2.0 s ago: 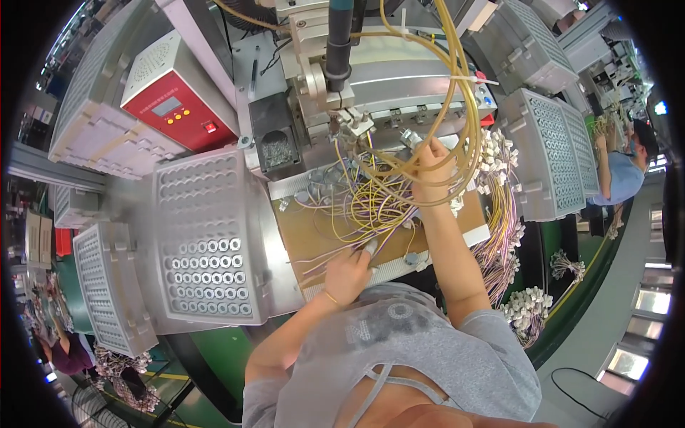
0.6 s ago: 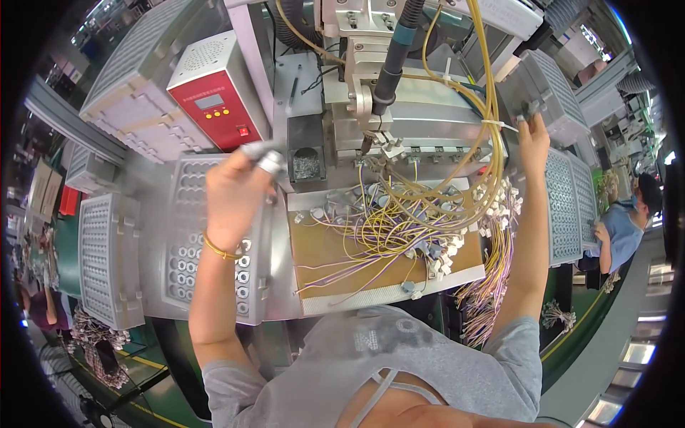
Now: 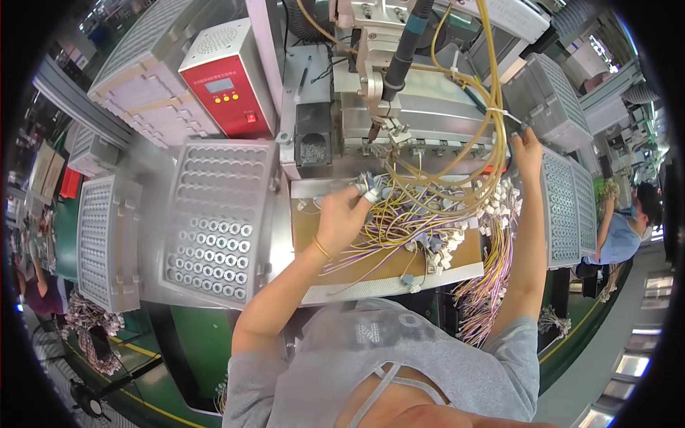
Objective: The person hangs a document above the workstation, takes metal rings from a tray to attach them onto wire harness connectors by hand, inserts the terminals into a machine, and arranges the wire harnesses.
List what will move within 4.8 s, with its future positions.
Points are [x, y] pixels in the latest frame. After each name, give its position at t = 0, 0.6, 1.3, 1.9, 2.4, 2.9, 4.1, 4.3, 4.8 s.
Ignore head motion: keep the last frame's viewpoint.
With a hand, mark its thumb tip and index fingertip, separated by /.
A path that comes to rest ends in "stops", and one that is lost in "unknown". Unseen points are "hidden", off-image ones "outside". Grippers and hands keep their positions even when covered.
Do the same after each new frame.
yellow and purple wire harness: hidden [350, 253] [348, 251] [350, 240] [364, 230] [348, 247] [391, 200] [393, 197] [406, 198]
metal ring: [203, 224] [203, 224] [203, 224] [203, 224] [189, 226] [307, 245] [381, 165] [381, 163] hidden
left hand: [369, 194]/[369, 191] [283, 237]/[280, 227] [288, 252]/[290, 236] [304, 258]/[308, 244] [194, 222]/[183, 217] [310, 254]/[306, 229] [354, 281]/[358, 268] [356, 282]/[363, 267] [365, 288]/[365, 273]
right hand: [516, 135]/[520, 136] [500, 125]/[502, 116] [498, 137]/[499, 123] [351, 247]/[342, 228] [337, 241]/[325, 229] [325, 245]/[329, 245] [382, 167]/[385, 167] [380, 166]/[389, 164] [398, 174]/[404, 177]

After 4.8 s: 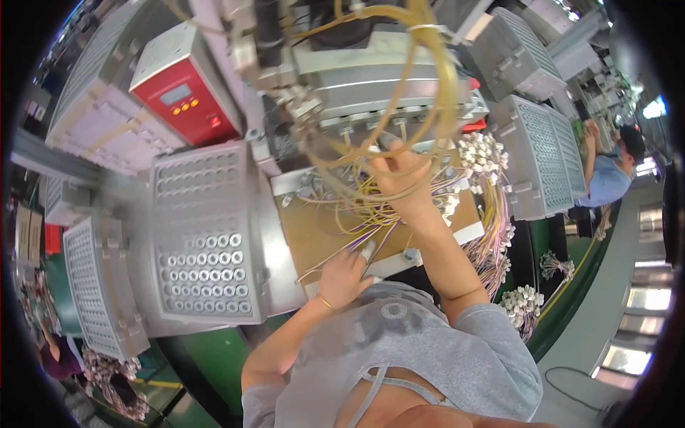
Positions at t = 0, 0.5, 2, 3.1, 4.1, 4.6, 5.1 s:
yellow and purple wire harness: hidden [370, 232] [383, 226] [441, 168] [427, 157] hidden hidden
yellow and purple wire harness: hidden hidden hidden hidden hidden [352, 244] [340, 252]
metal ring: [201, 243] hidden [348, 230] [433, 140] hidden hidden hidden
left hand: [369, 272]/[365, 257] [327, 266]/[328, 253] [348, 240]/[341, 214] [378, 229]/[375, 205] [343, 251]/[345, 234] [306, 255]/[309, 241] [302, 265]/[271, 239]
right hand: [381, 148]/[388, 151] [477, 108]/[480, 97] [363, 229]/[366, 229] [443, 142]/[441, 147] [430, 115]/[418, 118] [362, 261]/[360, 251] [358, 255]/[360, 249]

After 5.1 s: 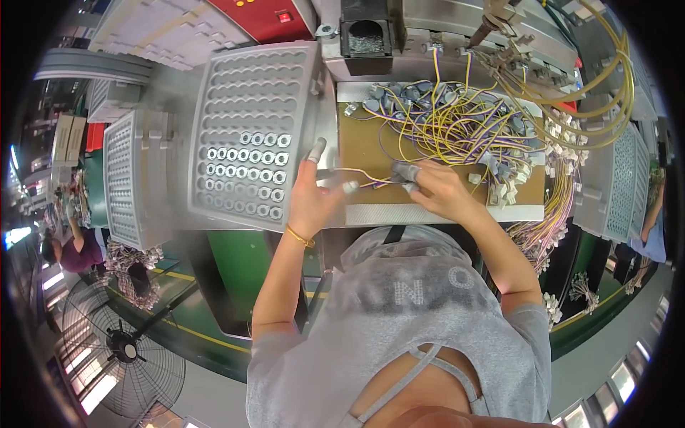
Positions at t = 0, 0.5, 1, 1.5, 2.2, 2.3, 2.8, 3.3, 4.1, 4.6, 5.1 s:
yellow and purple wire harness: [396, 180] [393, 182] [422, 173] [432, 169] [451, 166] [453, 169] [467, 177] [468, 179] [475, 185] [484, 173] [524, 116]
metal ring: [246, 139] [246, 139] [239, 139] [231, 140] [435, 159] [440, 162] [455, 175] [454, 175] [469, 178] [488, 163] [541, 86]
left hand: [351, 182]/[325, 145] [345, 194]/[348, 180] [274, 144]/[271, 132] [241, 137]/[231, 126] [420, 173]/[419, 134] [423, 178]/[424, 139] [435, 192]/[441, 152] [436, 194]/[439, 150] [444, 188]/[454, 155] [469, 163]/[476, 139] [454, 173]/[459, 145]
right hand: [414, 189]/[419, 184] [374, 190]/[368, 186] [396, 180]/[404, 177] [412, 170]/[413, 169] [440, 164]/[442, 164] [444, 166]/[445, 166] [457, 178]/[460, 175] [463, 181]/[471, 179] [465, 180]/[471, 179] [486, 161]/[481, 154] [539, 88]/[532, 95]

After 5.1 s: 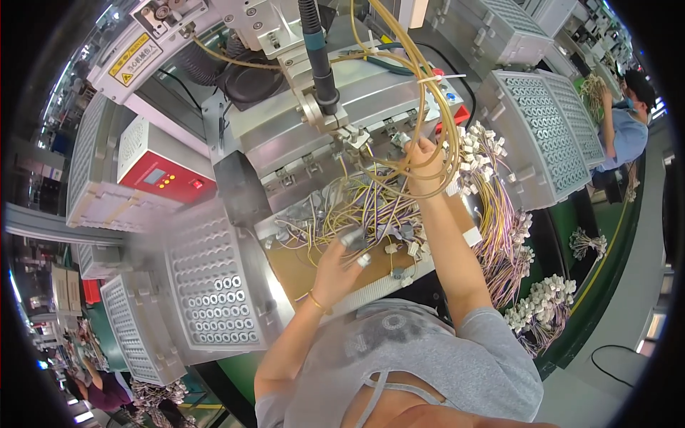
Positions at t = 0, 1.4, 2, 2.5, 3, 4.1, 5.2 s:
left hand: [364, 258]/[359, 233] [323, 387]/[327, 386] [278, 314]/[277, 302] [294, 250]/[282, 233] [355, 152]/[343, 130] [373, 163]/[356, 152] [367, 157]/[359, 146]
right hand: [405, 139]/[404, 147] [453, 337]/[450, 330] [393, 294]/[393, 286] [397, 218]/[398, 211] [413, 232]/[410, 220] [459, 157]/[457, 142] [448, 109]/[447, 94]

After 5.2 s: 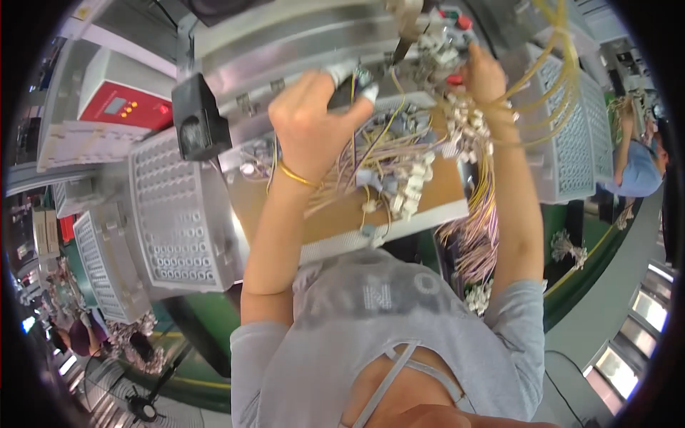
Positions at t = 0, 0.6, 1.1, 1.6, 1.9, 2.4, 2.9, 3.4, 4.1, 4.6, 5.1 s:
yellow and purple wire harness: [353, 118] [361, 114] [384, 92] [389, 89] [389, 88] [387, 89] [388, 87] [389, 87] [331, 141] [289, 201] [287, 190]
yellow and purple wire harness: hidden hidden hidden hidden hidden hidden hidden hidden hidden [303, 221] [285, 230]
metal ring: [362, 77] [371, 81] [395, 67] [401, 65] [401, 65] [398, 67] [400, 65] [401, 65] [333, 111] [258, 189] [257, 193]
left hand: [354, 96]/[346, 82] [361, 100]/[354, 86] [385, 82]/[372, 76] [390, 79]/[380, 70] [390, 79]/[387, 61] [388, 78]/[381, 62] [387, 78]/[386, 55] [387, 76]/[386, 54] [320, 129]/[316, 97] [256, 203]/[246, 194] [247, 244]/[247, 233]
right hand: [466, 67]/[469, 51] [475, 58]/[484, 54] [477, 62]/[482, 57] [476, 63]/[482, 59] [476, 63]/[481, 59] [477, 64]/[481, 60] [476, 64]/[481, 59] [476, 64]/[481, 59] [479, 80]/[486, 70] [293, 246]/[283, 239] [282, 239]/[275, 236]

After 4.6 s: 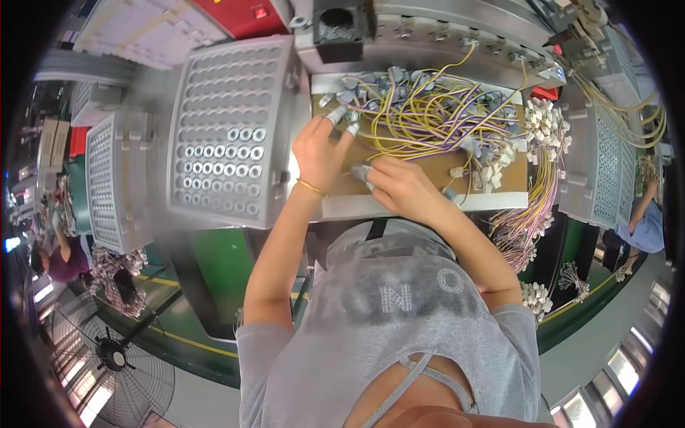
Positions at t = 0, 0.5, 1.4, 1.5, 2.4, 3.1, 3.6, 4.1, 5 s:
yellow and purple wire harness: [401, 160] [383, 165] [395, 156] [399, 156] [418, 168] [462, 168] [517, 115] [510, 111] [523, 98]
metal ring: [232, 135] [232, 135] [224, 134] [227, 127] [378, 169] [450, 153] [539, 79] [534, 74] hidden
left hand: [348, 130]/[341, 114] [322, 173]/[322, 161] [232, 132]/[219, 125] [241, 127]/[232, 118] [376, 185]/[376, 147] [442, 157]/[447, 128] [436, 176]/[442, 138] [429, 169]/[435, 142] [350, 163]/[352, 159]
right hand: [381, 185]/[373, 174] [367, 175]/[365, 169] [385, 164]/[372, 150] [382, 163]/[374, 151] [399, 170]/[404, 170] [448, 157]/[442, 136] [541, 88]/[539, 88] [535, 81]/[531, 76] [557, 75]/[561, 69]

